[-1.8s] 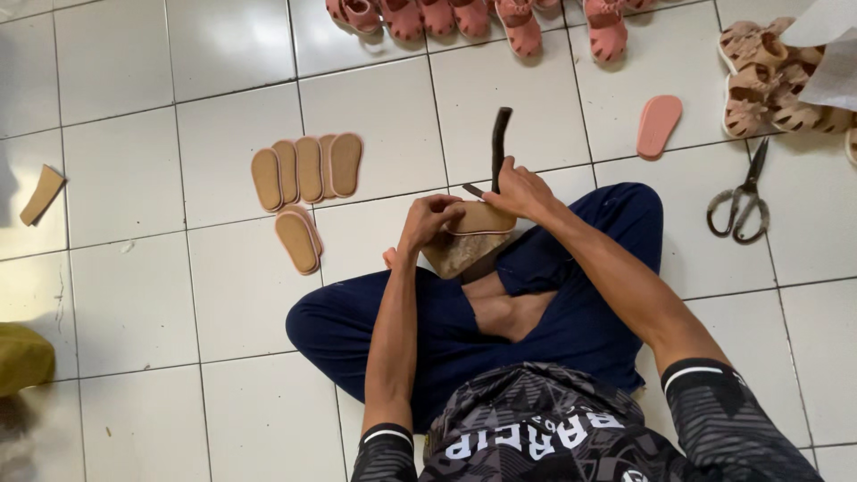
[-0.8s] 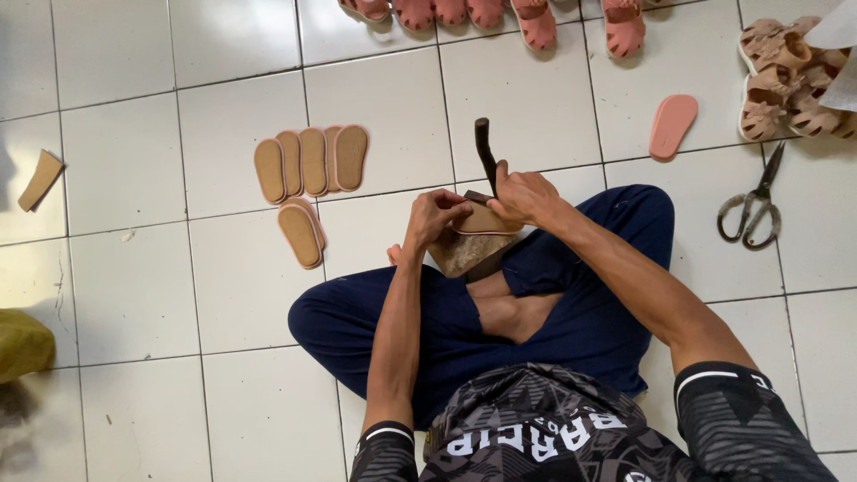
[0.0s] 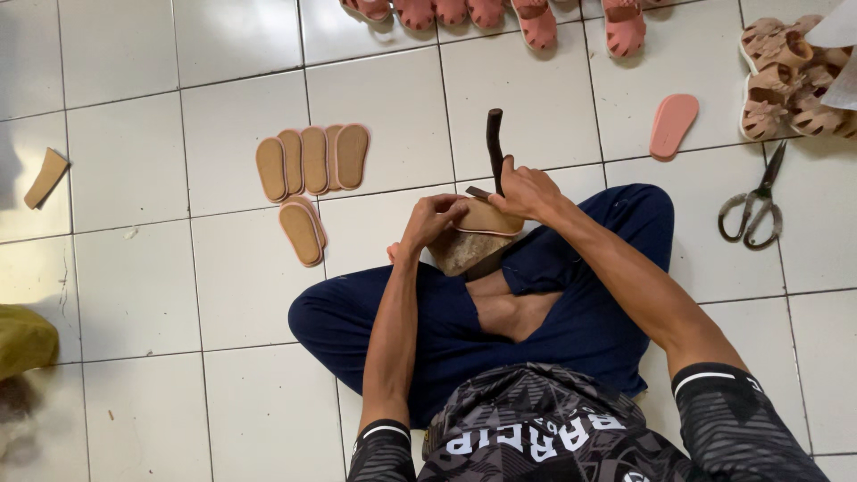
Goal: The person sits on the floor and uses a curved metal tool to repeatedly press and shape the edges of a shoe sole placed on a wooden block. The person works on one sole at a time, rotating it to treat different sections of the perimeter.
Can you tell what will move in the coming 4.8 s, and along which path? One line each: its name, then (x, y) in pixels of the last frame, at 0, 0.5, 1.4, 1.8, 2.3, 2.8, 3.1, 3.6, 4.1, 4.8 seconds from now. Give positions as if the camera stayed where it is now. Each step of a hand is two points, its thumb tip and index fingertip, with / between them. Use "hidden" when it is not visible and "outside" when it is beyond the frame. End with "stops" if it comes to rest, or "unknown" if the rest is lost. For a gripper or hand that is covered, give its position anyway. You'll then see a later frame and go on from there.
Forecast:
curved dark metal tool: (497, 159) (493, 164) (492, 161) (488, 163) (493, 181) (493, 162) (490, 169) (506, 163) (489, 163) (491, 161)
right hand: (495, 197)/(514, 156) (496, 204)/(511, 162) (491, 200)/(511, 163) (495, 203)/(507, 160) (492, 203)/(502, 171) (490, 203)/(509, 162) (494, 207)/(508, 167) (498, 200)/(519, 160) (494, 203)/(508, 162) (492, 201)/(509, 161)

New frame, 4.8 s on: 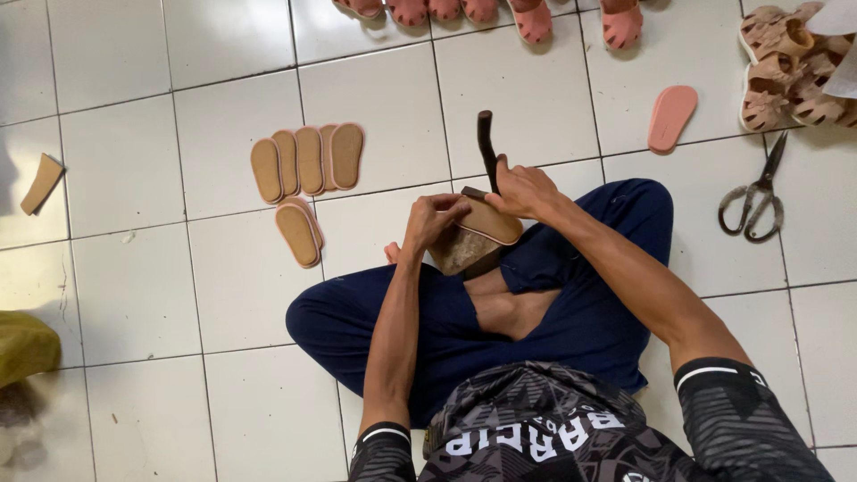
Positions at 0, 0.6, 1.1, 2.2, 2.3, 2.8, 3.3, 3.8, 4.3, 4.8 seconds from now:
tan shoe sole with pink edge: (487, 221) (488, 225) (486, 225) (482, 228) (483, 229) (484, 230) (478, 230) stops

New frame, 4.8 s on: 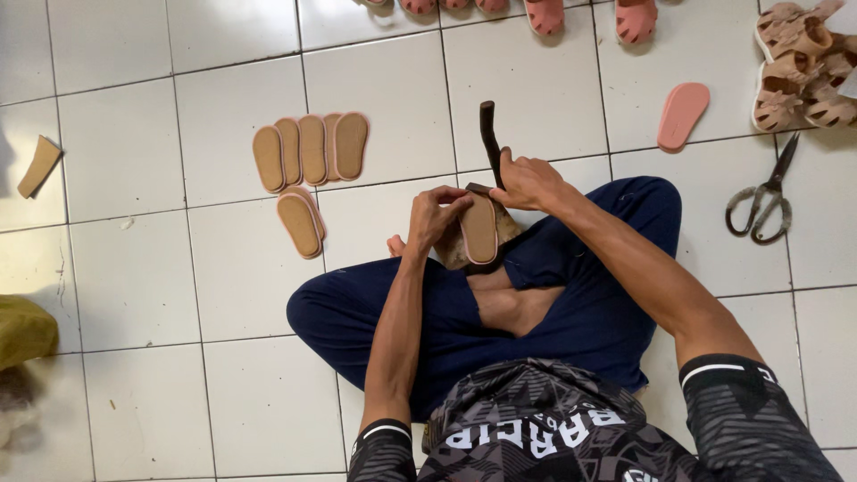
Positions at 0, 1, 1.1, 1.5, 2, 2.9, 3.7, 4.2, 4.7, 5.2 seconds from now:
curved dark metal tool: (493, 150) (497, 152) (493, 151) (494, 157) (511, 155) (497, 160) stops
right hand: (496, 191)/(511, 148) (494, 192)/(513, 151) (495, 192)/(512, 149) (499, 191)/(507, 150) (497, 194)/(528, 157) (498, 198)/(507, 150) (497, 194)/(515, 151) stops

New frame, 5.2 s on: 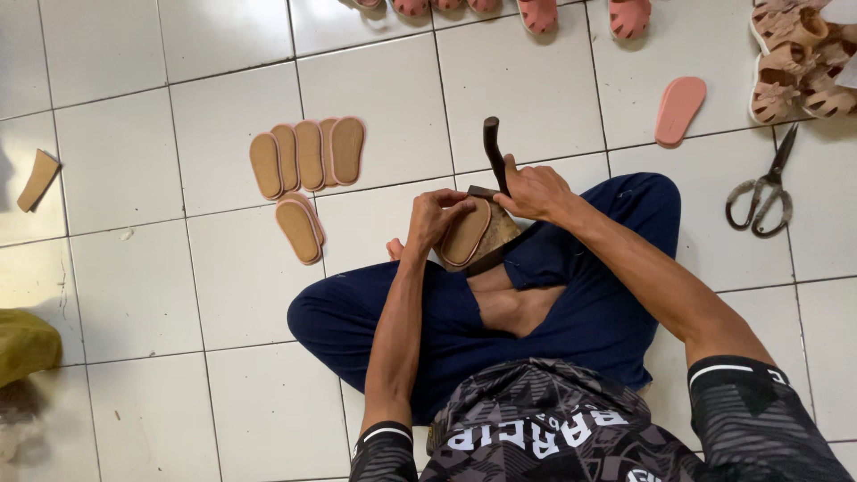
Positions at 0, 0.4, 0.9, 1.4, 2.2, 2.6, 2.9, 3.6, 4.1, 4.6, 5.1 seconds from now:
curved dark metal tool: (495, 158) (504, 149) (489, 155) (487, 162) (483, 158) (494, 148) (481, 154) (493, 149) (475, 157) (531, 146) (504, 153)
right hand: (499, 198)/(511, 154) (500, 188)/(515, 148) (495, 194)/(507, 152) (497, 192)/(504, 153) (494, 193)/(499, 152) (497, 184)/(507, 146) (493, 193)/(501, 147) (498, 185)/(501, 142) (492, 190)/(496, 156) (508, 183)/(536, 147) (496, 192)/(518, 159)

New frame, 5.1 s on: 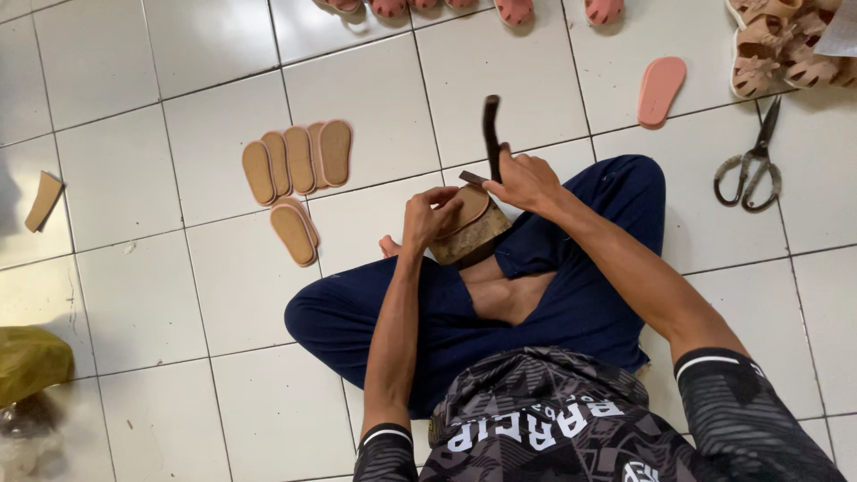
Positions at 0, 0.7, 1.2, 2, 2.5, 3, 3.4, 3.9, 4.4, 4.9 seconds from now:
curved dark metal tool: (493, 146) (472, 149) (478, 142) (479, 139) (498, 138) (479, 163) (478, 147) (488, 144) (474, 161) (475, 147)
tan shoe sole with pink edge: (461, 212) (464, 210) (469, 209) (474, 204) stops
right hand: (487, 185)/(507, 152) (489, 181)/(491, 142) (491, 184)/(500, 141) (497, 179)/(502, 136) (501, 174)/(513, 132) (496, 190)/(498, 151) (491, 185)/(501, 145) (493, 185)/(508, 143) (486, 195)/(494, 154) (483, 188)/(498, 147)

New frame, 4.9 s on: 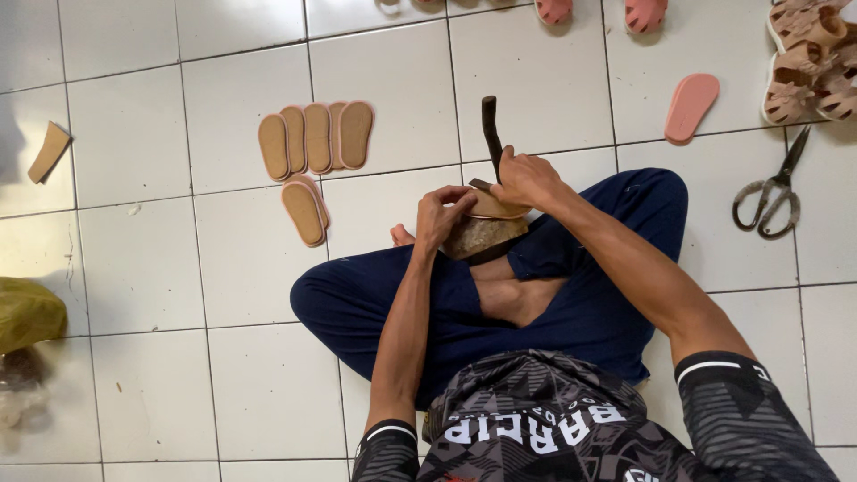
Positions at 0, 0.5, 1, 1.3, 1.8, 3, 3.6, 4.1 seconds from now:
curved dark metal tool: (494, 145) (492, 151) (501, 149) (498, 150) (502, 151) (513, 141) (493, 152) (491, 158)

